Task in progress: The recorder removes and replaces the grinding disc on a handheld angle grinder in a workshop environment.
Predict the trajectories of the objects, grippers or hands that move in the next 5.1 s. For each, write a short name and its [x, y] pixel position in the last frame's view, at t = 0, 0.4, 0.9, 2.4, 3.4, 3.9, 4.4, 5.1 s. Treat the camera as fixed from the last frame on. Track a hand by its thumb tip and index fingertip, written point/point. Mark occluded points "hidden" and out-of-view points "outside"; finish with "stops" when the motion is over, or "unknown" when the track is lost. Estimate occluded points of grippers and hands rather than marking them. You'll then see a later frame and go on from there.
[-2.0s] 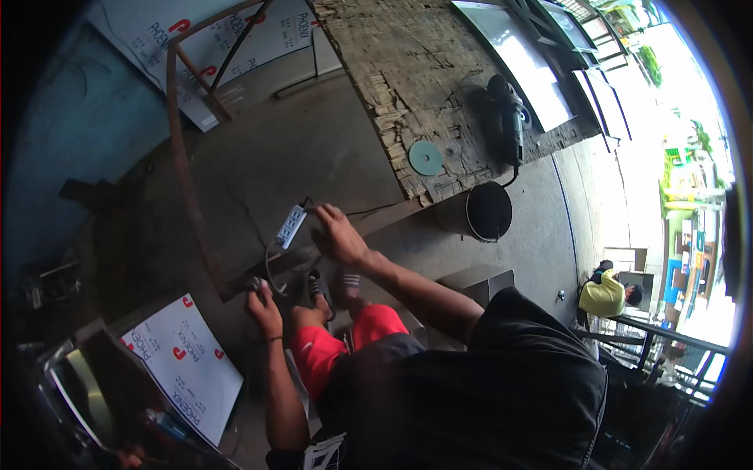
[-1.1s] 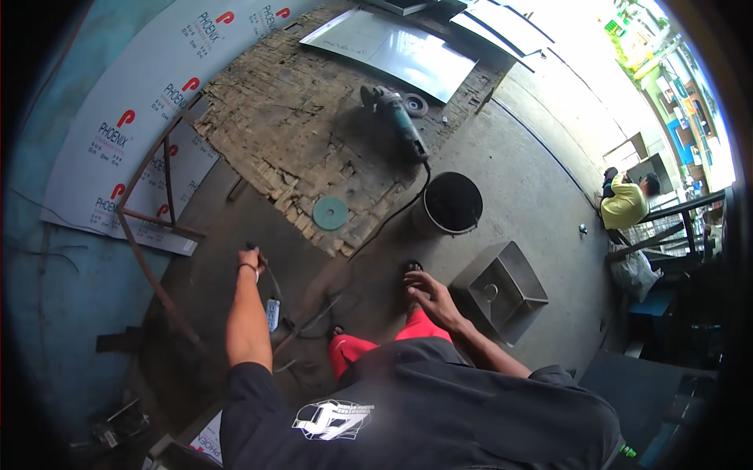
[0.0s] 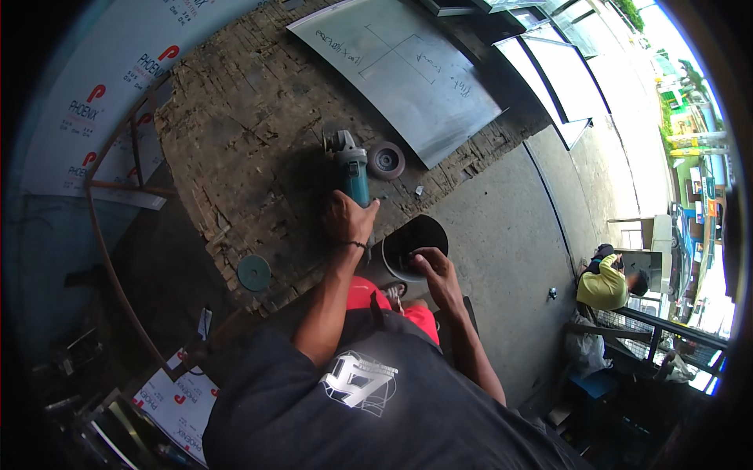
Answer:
teal angle grinder: [352, 172] [344, 185] [437, 251] [430, 252] [425, 253] [402, 236] [333, 196] [322, 197]
left hand: [377, 198]/[345, 197] [366, 216]/[345, 206] [441, 277]/[405, 267] [462, 268]/[413, 198] [440, 301]/[398, 211] [408, 278]/[370, 247] [346, 223]/[317, 223] [337, 220]/[296, 220]
right hand: [417, 254]/[414, 251] [420, 192]/[403, 197] [438, 200]/[412, 233] [438, 177]/[406, 180] [443, 202]/[406, 201] [420, 190]/[390, 216] [433, 197]/[413, 198] [477, 210]/[471, 199]

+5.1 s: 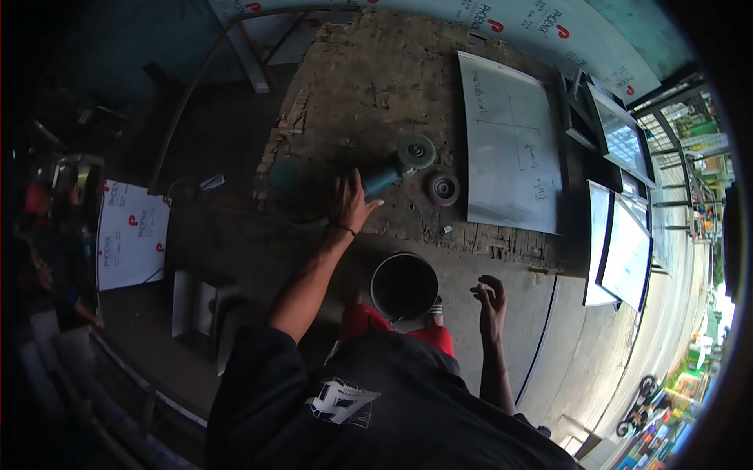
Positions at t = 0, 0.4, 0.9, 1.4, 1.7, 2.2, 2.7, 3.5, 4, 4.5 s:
left hand: [381, 198]/[357, 167] [397, 290]/[375, 286] [429, 430]/[435, 431] [447, 426]/[450, 425] [451, 449]/[452, 447] outside outside outside [129, 448]/[129, 447] [99, 425]/[98, 423]
right hand: [481, 283]/[483, 274] [514, 250]/[521, 234] [495, 254]/[503, 226] [442, 311]/[431, 298] [419, 395]/[408, 393] [439, 357]/[435, 342] [367, 400]/[365, 391] [329, 435]/[334, 433] [206, 382]/[205, 379] [201, 387]/[206, 384]

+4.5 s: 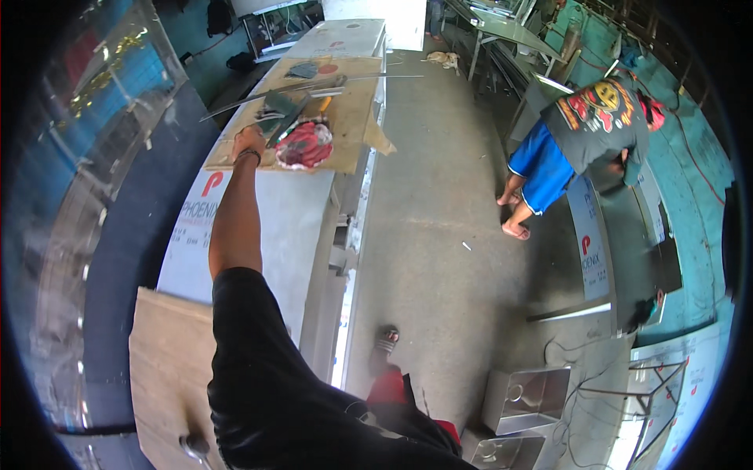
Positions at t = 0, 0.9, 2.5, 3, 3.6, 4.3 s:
grey work glove: [266, 122] [243, 108] outside outside outside outside
left hand: [258, 130]/[259, 127] [226, 96]/[223, 101] outside outside outside outside
right hand: [478, 445]/[477, 445] [476, 414]/[473, 416] outside outside unknown

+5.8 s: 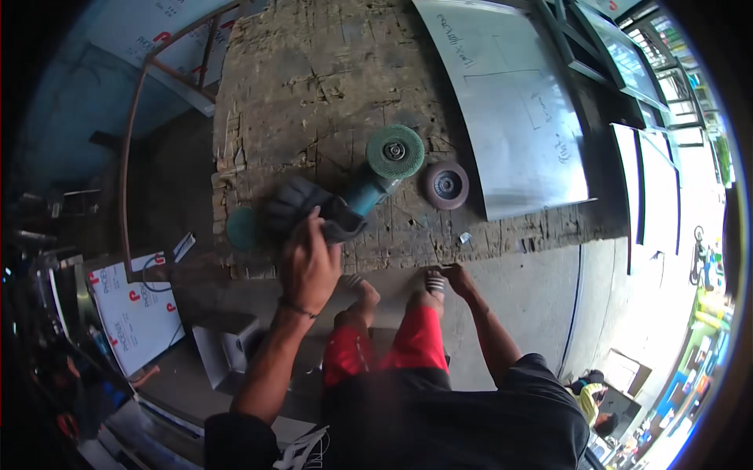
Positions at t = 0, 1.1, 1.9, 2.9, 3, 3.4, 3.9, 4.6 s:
teal angle grinder: [369, 188] [342, 180] [342, 216] [363, 229] [365, 230] [385, 241] [391, 233] [401, 228]
grey work glove: [308, 209] hidden [204, 166] [238, 154] [234, 143] [322, 230] [311, 104] [341, 107]
left hand: [336, 238]/[317, 212] [346, 207]/[327, 190] [183, 179]/[211, 158] [178, 119]/[203, 111] [163, 122]/[189, 113] [307, 254]/[319, 159] [266, 146]/[272, 106] [296, 130]/[294, 97]
right hand: [437, 273]/[435, 268] [341, 176]/[347, 183] [425, 142]/[330, 162] [416, 179]/[348, 185] [421, 177]/[352, 183] [443, 177]/[374, 177] [454, 177]/[389, 170] [464, 178]/[404, 164]

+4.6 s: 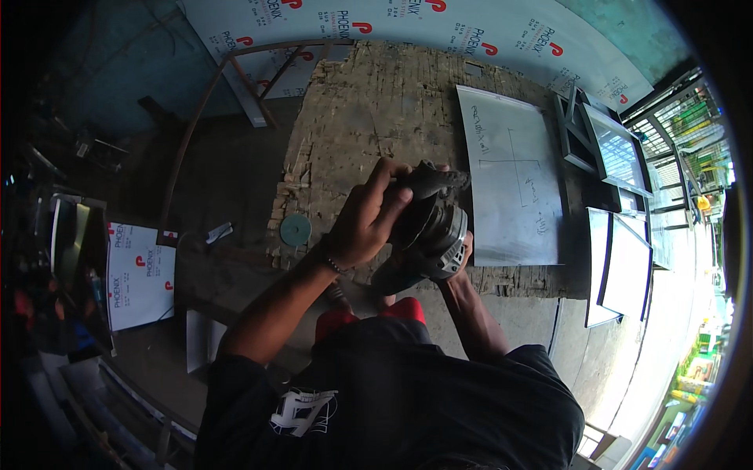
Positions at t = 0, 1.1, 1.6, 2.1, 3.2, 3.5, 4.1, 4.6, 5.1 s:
teal angle grinder: [424, 247] [413, 252] [415, 250] [418, 248] [419, 255] [418, 262] [403, 250] [377, 251] [385, 256]
grey work glove: [427, 183] [414, 173] [416, 178] [393, 190] [404, 217] [412, 228] [400, 189] [311, 256] [311, 254]
left hand: [411, 187]/[407, 172] [398, 167]/[394, 166] [388, 177]/[390, 167] [377, 166]/[364, 172] [386, 234]/[394, 205] [401, 311]/[437, 254] [381, 183]/[401, 167] [372, 168]/[350, 205] [380, 191]/[362, 208]
right hand: [461, 227]/[430, 214] [448, 231]/[411, 217] [452, 229]/[412, 214] [462, 231]/[426, 213] [462, 233]/[423, 216] [444, 224]/[397, 211] [433, 235]/[378, 227] [397, 238]/[364, 225] [409, 255]/[383, 241]

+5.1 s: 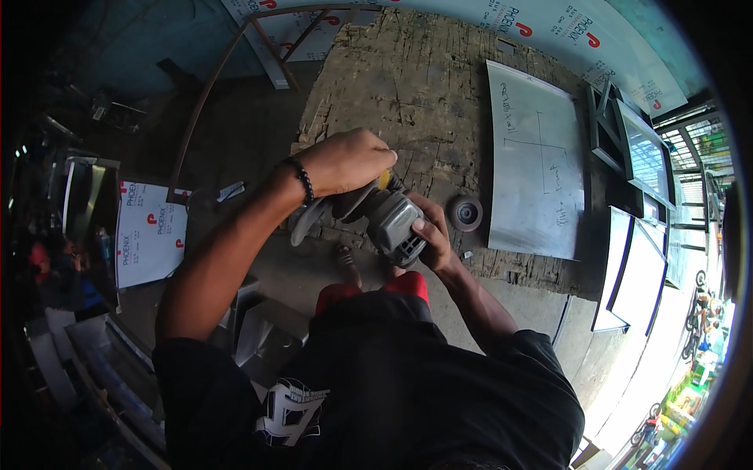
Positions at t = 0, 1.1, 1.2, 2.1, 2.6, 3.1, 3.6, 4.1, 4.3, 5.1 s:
teal angle grinder: [392, 223] [435, 229] [431, 226] [399, 205] [414, 192] [404, 215] [453, 223] [473, 227] [473, 225] [467, 223]
grey work glove: [313, 215] [441, 191] [424, 184] [342, 173] [382, 162] [383, 185] [384, 135] hidden hidden hidden
left hand: [392, 153]/[372, 170] [395, 265]/[449, 187] [391, 261]/[442, 174] [354, 119]/[370, 128] [357, 211]/[410, 118] [374, 127]/[404, 146] [348, 111]/[355, 86] [425, 178]/[465, 131] [406, 181]/[436, 143] [449, 176]/[457, 156]
right hand: [417, 225]/[391, 208] [468, 203]/[415, 175] [462, 202]/[410, 176] [424, 198]/[384, 189] [447, 189]/[399, 178] [422, 216]/[392, 194] [471, 208]/[434, 197] [428, 200]/[441, 203] [433, 191]/[446, 195] [459, 194]/[461, 200]

